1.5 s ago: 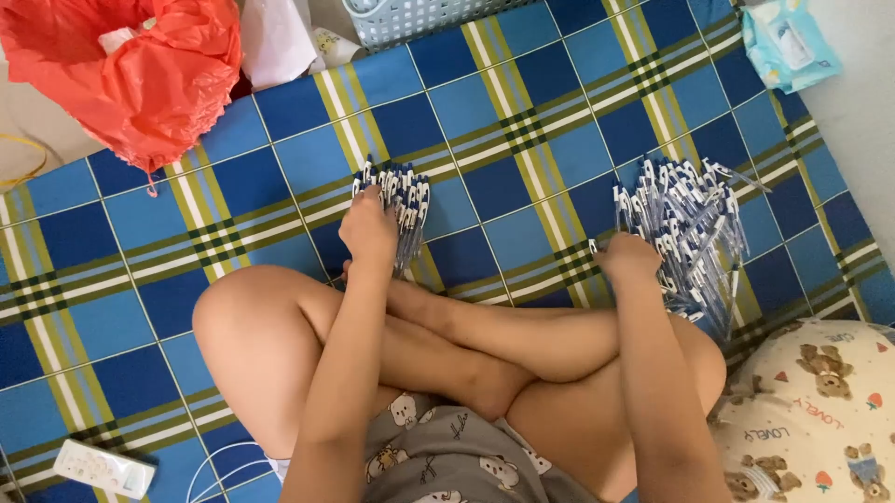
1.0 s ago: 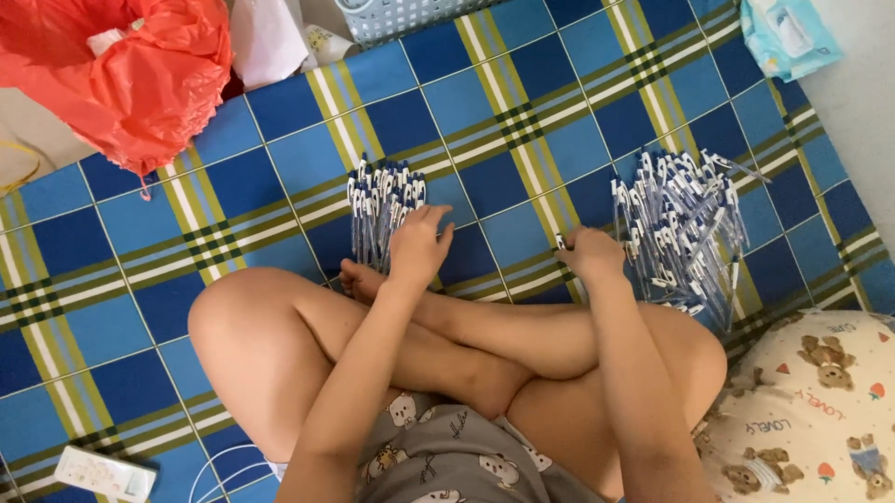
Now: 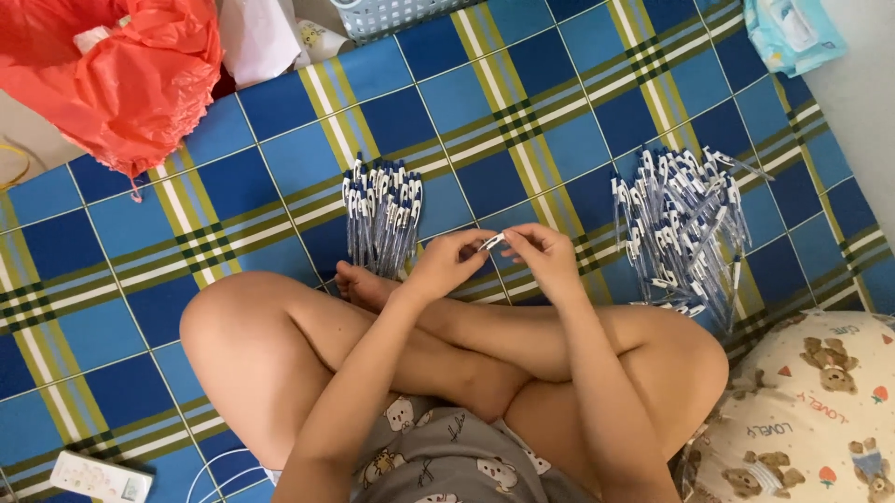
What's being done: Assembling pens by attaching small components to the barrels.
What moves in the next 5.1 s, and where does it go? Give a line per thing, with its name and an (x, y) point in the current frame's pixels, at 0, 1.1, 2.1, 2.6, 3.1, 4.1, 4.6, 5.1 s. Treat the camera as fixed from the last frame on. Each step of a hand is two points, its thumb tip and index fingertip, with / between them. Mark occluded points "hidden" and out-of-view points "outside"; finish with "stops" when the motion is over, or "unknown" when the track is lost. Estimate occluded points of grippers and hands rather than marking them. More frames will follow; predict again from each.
clear blue pen with white clip: (478, 250) (460, 248) (460, 248) (459, 245) (467, 251) (479, 271) (481, 271) (487, 268)
clear blue pen with white clip: hidden hidden hidden (617, 206) (555, 238) (510, 256) (517, 261) (536, 260)
left hand: (484, 256)/(498, 237) (462, 227)/(461, 203) (461, 229)/(458, 211) (472, 241)/(469, 220) (479, 250)/(478, 228) (490, 272)/(489, 252) (489, 273)/(487, 224) (495, 268)/(495, 227)
right hand: (506, 233)/(501, 234) (456, 300)/(459, 261) (518, 227)/(525, 214) (611, 212)/(620, 201) (586, 211)/(555, 249) (533, 238)/(514, 266) (542, 250)/(507, 267) (579, 248)/(542, 279)

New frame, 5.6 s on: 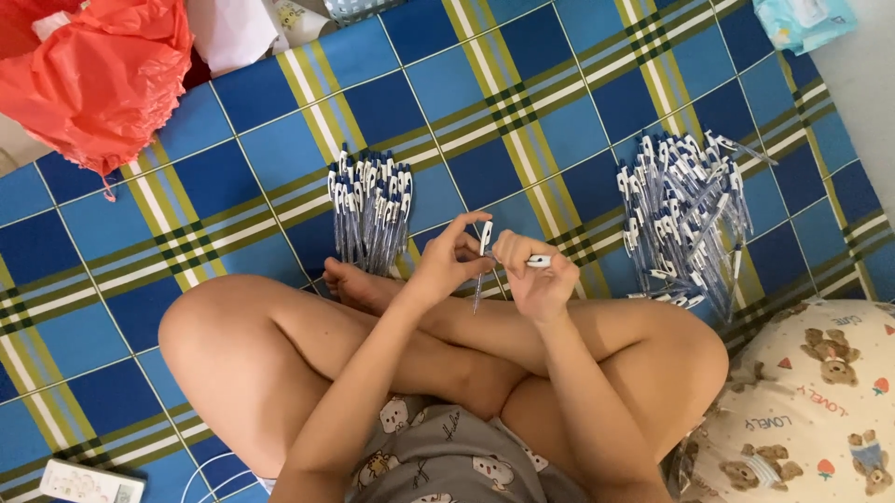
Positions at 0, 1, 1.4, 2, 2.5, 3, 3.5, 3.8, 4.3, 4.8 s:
clear blue pen with white clip: (482, 261) (473, 274) (471, 271) (464, 276) (462, 256) (436, 226) stops
clear blue pen with white clip: (522, 260) (539, 249) (528, 251) (509, 254) (571, 236) (487, 265) stops
left hand: (490, 263)/(487, 218) (487, 270)/(488, 239) (485, 270)/(485, 246) (481, 271)/(484, 249) (473, 257)/(475, 231) (437, 206)/(435, 194) stops
right hand: (562, 250)/(527, 278) (585, 229)/(550, 263) (568, 230)/(534, 266) (541, 232)/(515, 268) (614, 219)/(575, 249) (447, 277)/(473, 278) stops

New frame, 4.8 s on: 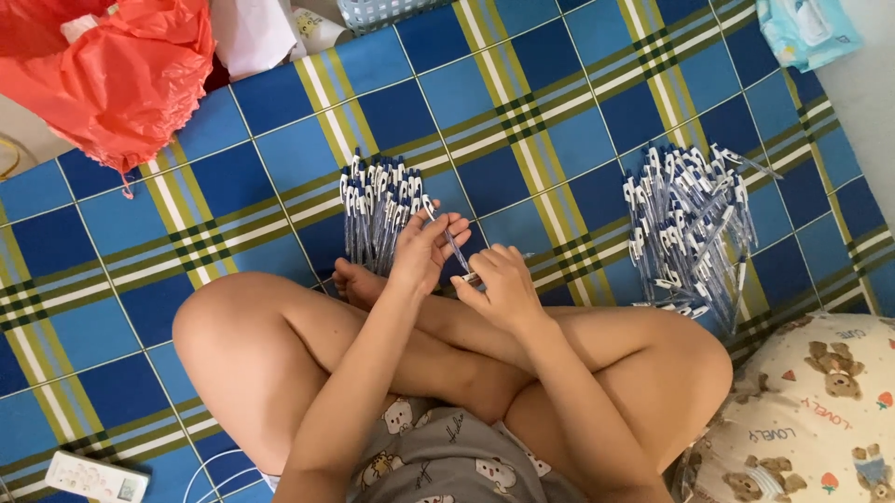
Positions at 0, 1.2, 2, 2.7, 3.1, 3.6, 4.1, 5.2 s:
clear blue pen with white clip: (446, 233) (444, 236) (444, 236) (446, 236) (440, 237) (473, 251) (483, 260) (482, 266)
clear blue pen with white clip: (494, 270) (484, 272) (485, 272) (480, 279) (479, 282) (556, 242) (538, 245) (526, 235)
left hand: (446, 216)/(442, 204) (443, 221)/(438, 211) (440, 216)/(436, 208) (444, 219)/(442, 207) (438, 214)/(434, 198) (473, 235)/(489, 225) (485, 247)/(497, 237) (488, 266)/(503, 251)
right hand: (450, 279)/(478, 285) (450, 273)/(474, 280) (449, 274)/(477, 286) (446, 276)/(474, 288) (450, 280)/(473, 296) (610, 229)/(572, 252) (577, 228)/(546, 256) (550, 206)/(532, 237)

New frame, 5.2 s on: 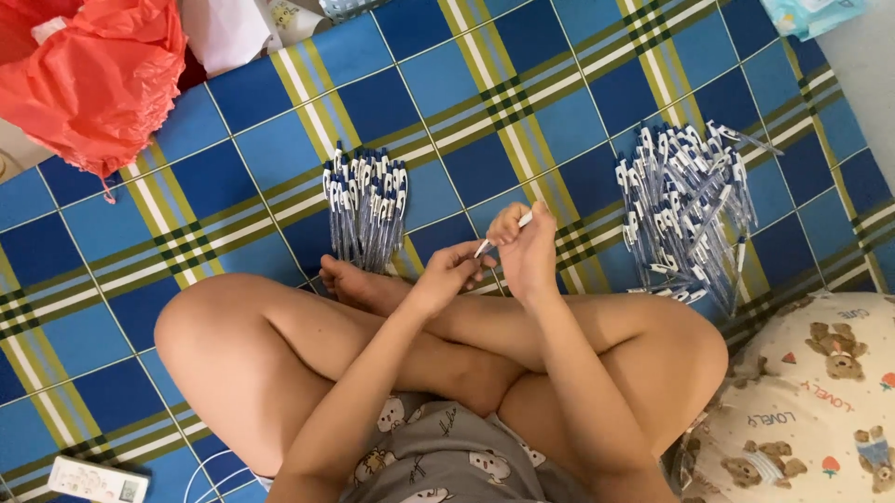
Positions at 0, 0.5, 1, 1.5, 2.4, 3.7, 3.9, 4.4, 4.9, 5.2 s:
clear blue pen with white clip: (473, 261) (476, 264) (479, 253) (477, 257) (453, 251) (471, 261) (464, 265) (454, 259) (481, 295) (480, 292)
clear blue pen with white clip: (513, 229) (483, 251) (464, 274) (444, 296) (488, 264) (514, 268) (495, 279) (509, 258) (618, 327) (597, 362)
left hand: (479, 261)/(494, 245) (479, 265)/(490, 270) (427, 256)/(446, 279) (460, 237)/(485, 241) (438, 211)/(443, 207) (441, 241)/(453, 226) (431, 223)/(442, 213) (461, 258)/(460, 205) (487, 305)/(493, 225) (487, 304)/(494, 227)
right hand: (537, 198)/(520, 231) (480, 223)/(481, 256) (442, 260)/(453, 280) (415, 297)/(436, 299) (454, 268)/(466, 257) (485, 265)/(478, 277) (473, 266)/(464, 276) (521, 261)/(495, 258) (793, 364)/(663, 375) (725, 419)/(620, 403)

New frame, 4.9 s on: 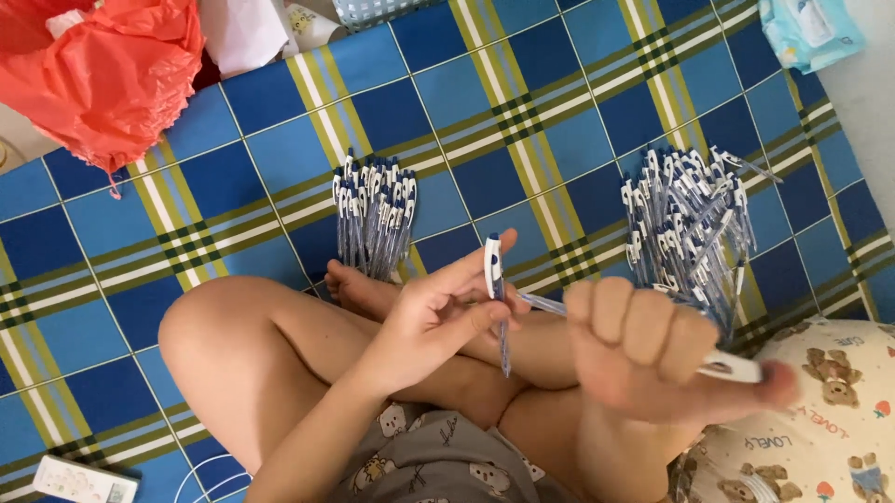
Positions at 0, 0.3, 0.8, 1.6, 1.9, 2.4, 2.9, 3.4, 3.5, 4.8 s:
clear blue pen with white clip: (498, 300) (497, 298) (499, 305) (494, 293) (480, 301) (479, 297) (477, 298) (469, 274) (469, 274) (433, 269)
clear blue pen with white clip: (636, 335) (614, 368) (592, 397) (545, 396) (521, 267) (518, 264) (519, 266) (476, 323) (475, 324) (579, 209)
left hand: (505, 310)/(512, 233) (504, 309)/(514, 236) (506, 316)/(518, 252) (497, 314)/(491, 241) (487, 295)/(474, 249) (487, 294)/(476, 258) (485, 299)/(472, 255) (472, 293)/(456, 232) (473, 293)/(460, 235) (433, 236)/(448, 236)
right hand: (804, 375)/(678, 382) (739, 425)/(635, 409) (659, 469)/(608, 434) (541, 430)/(540, 432) (563, 243)/(540, 279) (558, 231)/(536, 268) (554, 235)/(534, 273) (478, 344)/(476, 346) (470, 353)/(473, 351) (561, 191)/(563, 199)

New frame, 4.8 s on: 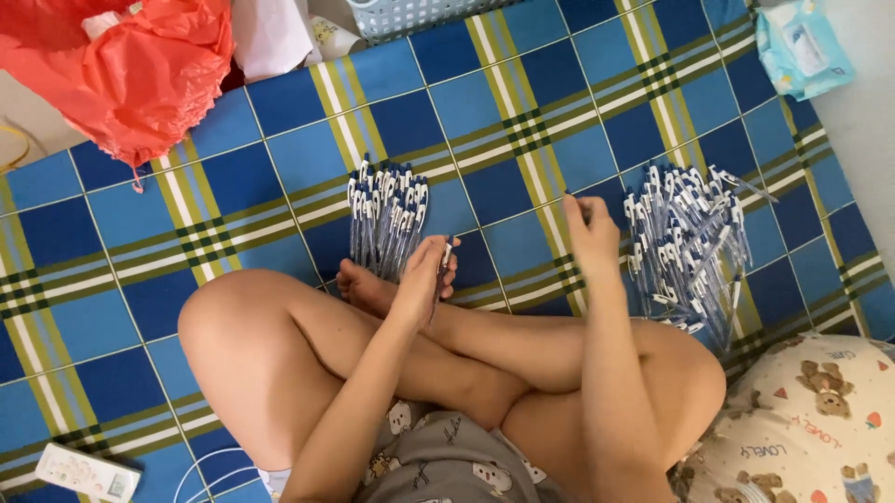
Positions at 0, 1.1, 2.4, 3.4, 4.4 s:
clear blue pen with white clip: (441, 274) (473, 301) (438, 262) (465, 267) (475, 271)
clear blue pen with white clip: (583, 221) (611, 242) stops
small blue pen push button: hidden (535, 240) (535, 258) (520, 256) (501, 262)
left hand: (442, 241)/(456, 242) (491, 284)/(494, 262) (443, 241)/(443, 218) (479, 272)/(488, 248) (482, 276)/(494, 256)
right hand: (567, 203)/(569, 211) (548, 224)/(542, 227) (538, 235)/(531, 243) (516, 243)/(506, 247) (502, 247)/(498, 266)

